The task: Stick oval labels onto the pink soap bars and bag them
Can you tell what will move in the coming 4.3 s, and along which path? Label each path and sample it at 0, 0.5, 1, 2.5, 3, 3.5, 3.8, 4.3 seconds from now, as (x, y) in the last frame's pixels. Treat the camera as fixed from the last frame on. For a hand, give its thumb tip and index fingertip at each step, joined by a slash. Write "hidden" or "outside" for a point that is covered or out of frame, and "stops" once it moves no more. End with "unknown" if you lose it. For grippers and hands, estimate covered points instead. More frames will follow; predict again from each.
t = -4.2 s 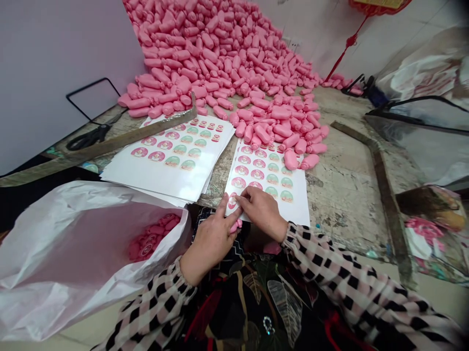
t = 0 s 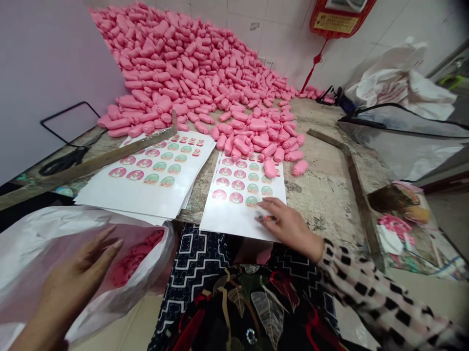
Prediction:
partly used sticker sheet: (245, 192) (246, 191) (246, 180) (145, 168) (147, 168) (149, 172) stops
pink soap bar: hidden hidden hidden hidden hidden (242, 158) (235, 192) (237, 206)
left hand: (120, 242)/(115, 232) (168, 240)/(169, 228) (247, 197)/(246, 193) (130, 189)/(134, 183) (120, 198)/(122, 195) (134, 224)/(139, 227) (209, 216)/(208, 192) (231, 217)/(233, 203)
right hand: (262, 217)/(258, 204) (258, 233)/(252, 222) (256, 218)/(255, 220) (293, 163)/(289, 159) (273, 173)/(267, 168) (248, 160)/(250, 159) (251, 192)/(249, 186) (244, 219)/(241, 200)

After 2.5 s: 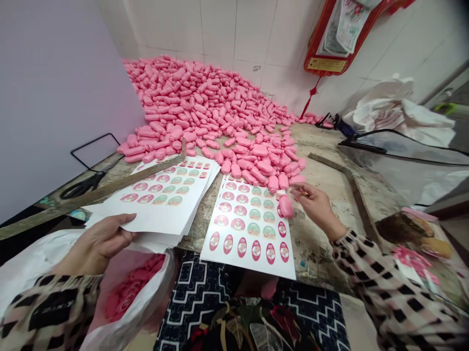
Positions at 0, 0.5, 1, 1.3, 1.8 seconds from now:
pink soap bar: hidden hidden (245, 183) (237, 222) (238, 237)
left hand: (139, 216)/(143, 209) (129, 225)/(131, 222) (140, 254)/(143, 257) (211, 248)/(211, 222) (232, 249)/(235, 233)
right hand: (294, 191)/(291, 185) (275, 200)/(270, 193) (250, 186)/(253, 184) (253, 222)/(251, 216) (246, 251)/(243, 230)

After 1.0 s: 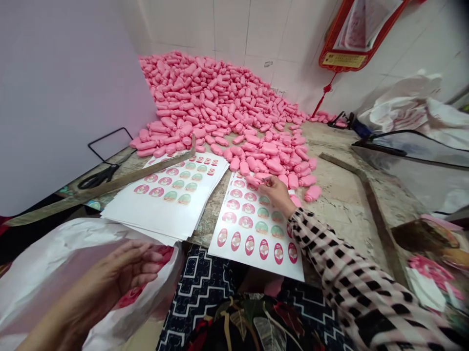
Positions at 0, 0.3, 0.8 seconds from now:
pink soap bar: (254, 181) (247, 219) (248, 234)
left hand: (151, 245)/(154, 248) (221, 244)/(220, 218) (242, 246)/(244, 231)
right hand: (259, 184)/(262, 182) (263, 221)/(261, 214) (255, 249)/(252, 228)

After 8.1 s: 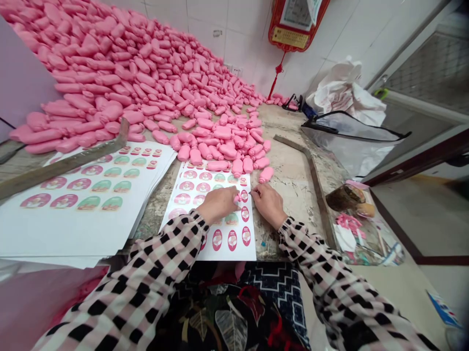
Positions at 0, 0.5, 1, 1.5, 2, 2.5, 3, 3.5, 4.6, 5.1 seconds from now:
pink soap bar: (237, 199) (238, 198) (239, 199) (241, 199) (210, 214) (205, 219) (205, 221) (206, 225) (209, 240) hidden
pink oval label: (244, 196) (244, 196) (243, 197) (247, 193) (215, 216) (206, 220) (205, 222) (205, 227) (210, 242) hidden
left hand: (239, 209)/(237, 201) (240, 209)/(243, 193) (246, 214)/(245, 190) (247, 215)/(244, 184) (205, 188)/(220, 197) (199, 192)/(219, 200) (202, 194)/(218, 201) (205, 199)/(219, 208) (207, 269)/(223, 228) unknown
right hand: (254, 192)/(254, 195) (253, 194)/(253, 196) (249, 193)/(253, 196) (255, 188)/(257, 191) (223, 211)/(229, 214) (214, 215)/(220, 218) (213, 216)/(220, 219) (215, 224)/(221, 216) (214, 220)/(223, 219) (246, 194)/(251, 194)

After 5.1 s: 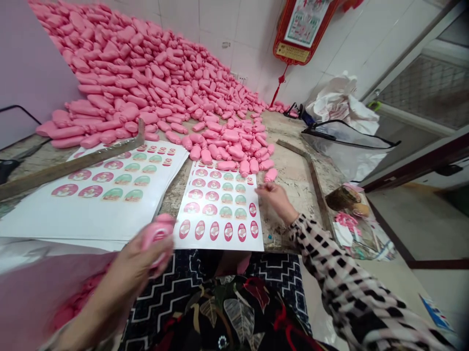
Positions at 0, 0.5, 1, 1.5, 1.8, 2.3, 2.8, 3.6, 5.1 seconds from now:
pink soap bar: (270, 175) (270, 174) (238, 238) (234, 242) (250, 223) (250, 228) (251, 227) (227, 220) (227, 225)
pink oval label: (253, 209) (253, 209) (253, 209) (253, 209) (253, 209) (253, 209) (253, 209) (233, 219) (228, 225)
right hand: (255, 190)/(258, 191) (267, 177)/(275, 173) (248, 239)/(239, 228) (262, 208)/(259, 210) (263, 207)/(262, 209) (261, 209)/(261, 210) (257, 208)/(261, 211) (240, 218)/(245, 221) (230, 233)/(241, 218)

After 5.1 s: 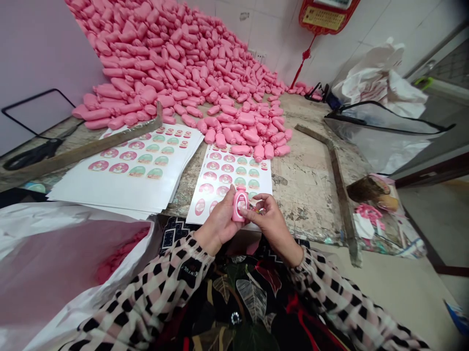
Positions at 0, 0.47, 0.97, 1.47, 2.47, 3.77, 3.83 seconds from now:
pink soap bar: (269, 150) (269, 150) (268, 150) (269, 151) (259, 236) stops
left hand: (235, 185)/(246, 195) (252, 198)/(250, 198) unknown
right hand: (242, 212)/(254, 199) (249, 193)/(250, 199) (270, 152)/(274, 153) (268, 155)/(273, 153) (277, 210)/(277, 213) stops

